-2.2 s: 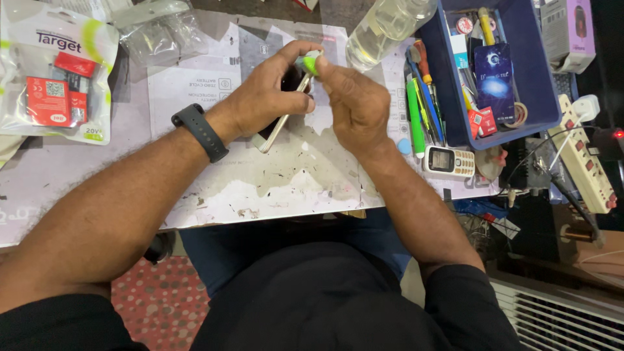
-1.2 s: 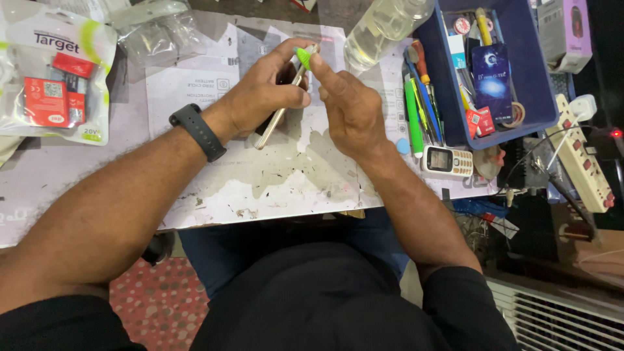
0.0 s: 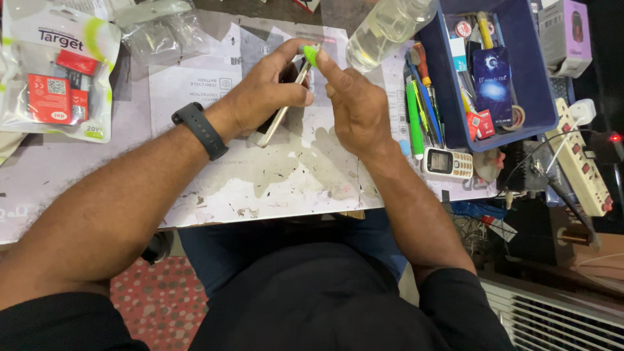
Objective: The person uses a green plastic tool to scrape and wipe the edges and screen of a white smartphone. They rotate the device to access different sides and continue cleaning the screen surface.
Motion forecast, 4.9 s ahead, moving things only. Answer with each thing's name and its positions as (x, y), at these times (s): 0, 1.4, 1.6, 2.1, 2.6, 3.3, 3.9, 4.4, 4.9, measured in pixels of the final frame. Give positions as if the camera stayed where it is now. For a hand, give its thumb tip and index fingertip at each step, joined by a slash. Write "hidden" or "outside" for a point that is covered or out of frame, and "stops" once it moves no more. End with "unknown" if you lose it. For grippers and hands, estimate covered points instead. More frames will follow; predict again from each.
green and purple toothbrush: (313, 58) (334, 62) (331, 63) (315, 57) (311, 61) (313, 59) (319, 68) (318, 67) (312, 70)
left hand: (309, 97)/(320, 52) (301, 101)/(313, 55) (302, 102)/(313, 53) (303, 102)/(316, 53) (303, 99)/(315, 52) (304, 100)/(315, 53) (302, 93)/(306, 44) stops
right hand: (330, 86)/(320, 51) (334, 86)/(338, 52) (330, 87)/(332, 54) (325, 87)/(324, 55) (324, 88)/(323, 56) (325, 92)/(322, 60) (336, 92)/(330, 61) (333, 92)/(326, 61) (332, 95)/(323, 64)

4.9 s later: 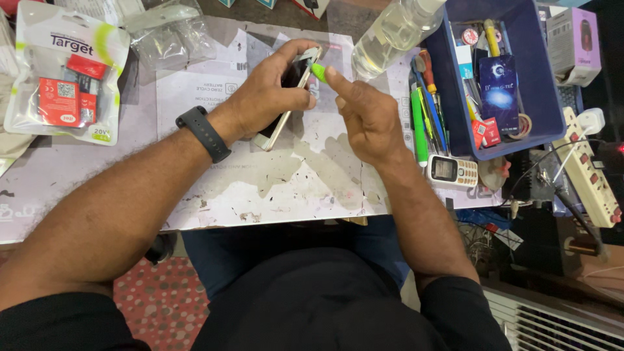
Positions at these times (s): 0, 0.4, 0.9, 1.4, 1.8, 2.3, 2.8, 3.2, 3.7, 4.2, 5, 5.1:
green and purple toothbrush: (321, 74) (319, 72) (333, 67) (322, 74) stops

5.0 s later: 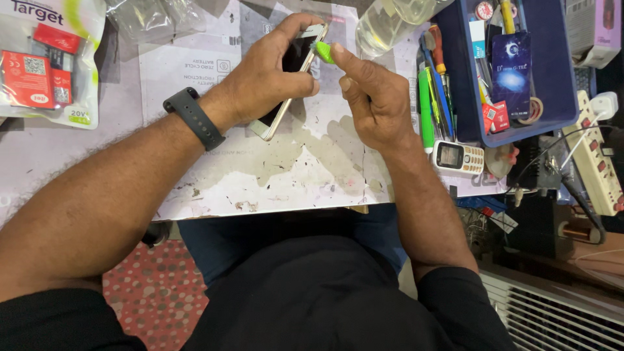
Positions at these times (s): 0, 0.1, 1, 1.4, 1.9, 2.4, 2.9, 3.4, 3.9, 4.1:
green and purple toothbrush: (326, 54) (325, 54) (324, 55) (325, 55) (325, 56) (325, 57) (326, 58) (341, 56) (332, 55) (329, 57)
right hand: (341, 80)/(337, 48) (341, 80)/(338, 48) (339, 81)/(337, 50) (341, 82)/(338, 51) (339, 82)/(338, 53) (339, 83)/(338, 53) (340, 83)/(339, 54) (352, 80)/(354, 49) (347, 82)/(343, 50) (344, 84)/(339, 53)

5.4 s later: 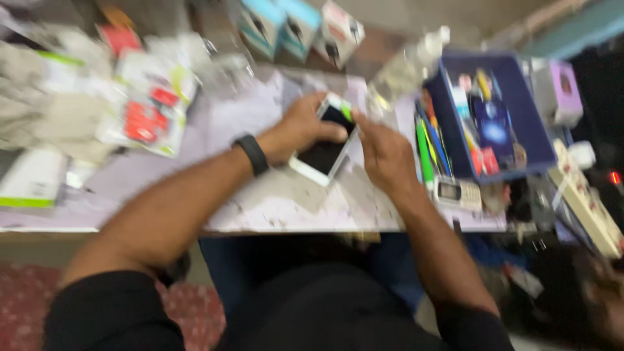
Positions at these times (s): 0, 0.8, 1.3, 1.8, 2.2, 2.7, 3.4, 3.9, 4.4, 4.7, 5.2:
white and gold smartphone: (325, 140) (313, 118) (317, 121) (313, 122) (315, 122) (315, 120) (319, 120) (307, 97) (332, 95) (351, 128) (342, 113)
green and purple toothbrush: (348, 114) (344, 90) (351, 93) (344, 87) (348, 87) (349, 87) (344, 99) (322, 145) (378, 114) (421, 98) (432, 94)
left hand: (343, 135)/(346, 108) (327, 108)/(340, 88) (329, 112)/(344, 90) (328, 112)/(340, 89) (330, 114)/(341, 93) (330, 112)/(341, 92) (332, 109)/(340, 97) (293, 72)/(296, 77) (322, 72)/(319, 69) (345, 143)/(345, 64) (336, 140)/(358, 84)
right hand: (361, 133)/(354, 111) (356, 116)/(350, 86) (362, 115)/(349, 92) (355, 115)/(344, 89) (357, 116)/(348, 89) (360, 118)/(353, 95) (362, 119)/(355, 95) (335, 162)/(319, 143) (338, 123)/(347, 99) (378, 114)/(377, 99) (385, 114)/(382, 96)

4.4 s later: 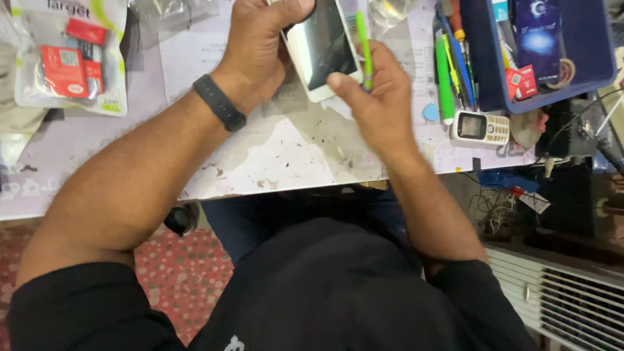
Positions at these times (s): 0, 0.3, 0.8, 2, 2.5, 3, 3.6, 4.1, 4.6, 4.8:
white and gold smartphone: (321, 41) (344, 82) (333, 64) (300, 39) (304, 44) (321, 78) (320, 49) (334, 49) (325, 41) (320, 41)
green and purple toothbrush: (367, 59) (404, 38) (398, 35) (320, 98) (379, 64) (403, 74) stops
left hand: (306, 10)/(303, 7) (339, 101)/outside (327, 98)/(349, 22) outside/(324, 3) (309, 36)/(327, 34) (336, 41)/(345, 82) (300, 34)/outside (305, 0)/(309, 17) (307, 21)/outside (308, 6)/(313, 3)
right hand: (329, 76)/(339, 45) (377, 62)/(376, 43) (383, 61)/(380, 36) (339, 114)/(329, 90) (384, 81)/(388, 63) (348, 76)/(358, 54) (324, 99)/(342, 35) (358, 61)/(337, 60) (330, 92)/(328, 62) (329, 95)/(326, 70)

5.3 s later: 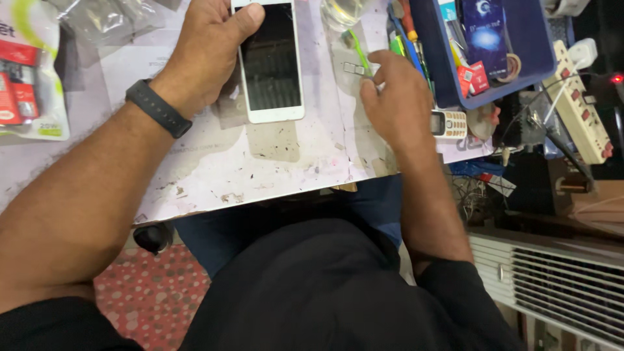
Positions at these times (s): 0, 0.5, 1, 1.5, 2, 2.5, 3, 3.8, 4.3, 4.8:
white and gold smartphone: (270, 57) (267, 62) (257, 64) (261, 76) (269, 89) (279, 93) stops
green and purple toothbrush: (367, 66) (384, 65) stops
small SIM card tray: (354, 69) (354, 69) (354, 69) (354, 69) (320, 73) (326, 78) (318, 74) stops
left hand: (257, 12)/(263, 26) (260, 11)/(267, 18) (255, 4)/(269, 29) (267, 37)/(258, 16) (269, 59)/(242, 30) (264, 115)/(259, 35) (262, 128)/(262, 43) (270, 110)/(261, 45) (269, 108)/(260, 50) (270, 107)/(260, 51)
right hand: (369, 76)/(376, 52) (374, 68)/(379, 50) (353, 74)/(344, 54) (336, 64)/(340, 51) (327, 74)/(322, 65) (333, 77)/(336, 66) (322, 80)/(325, 70) stops

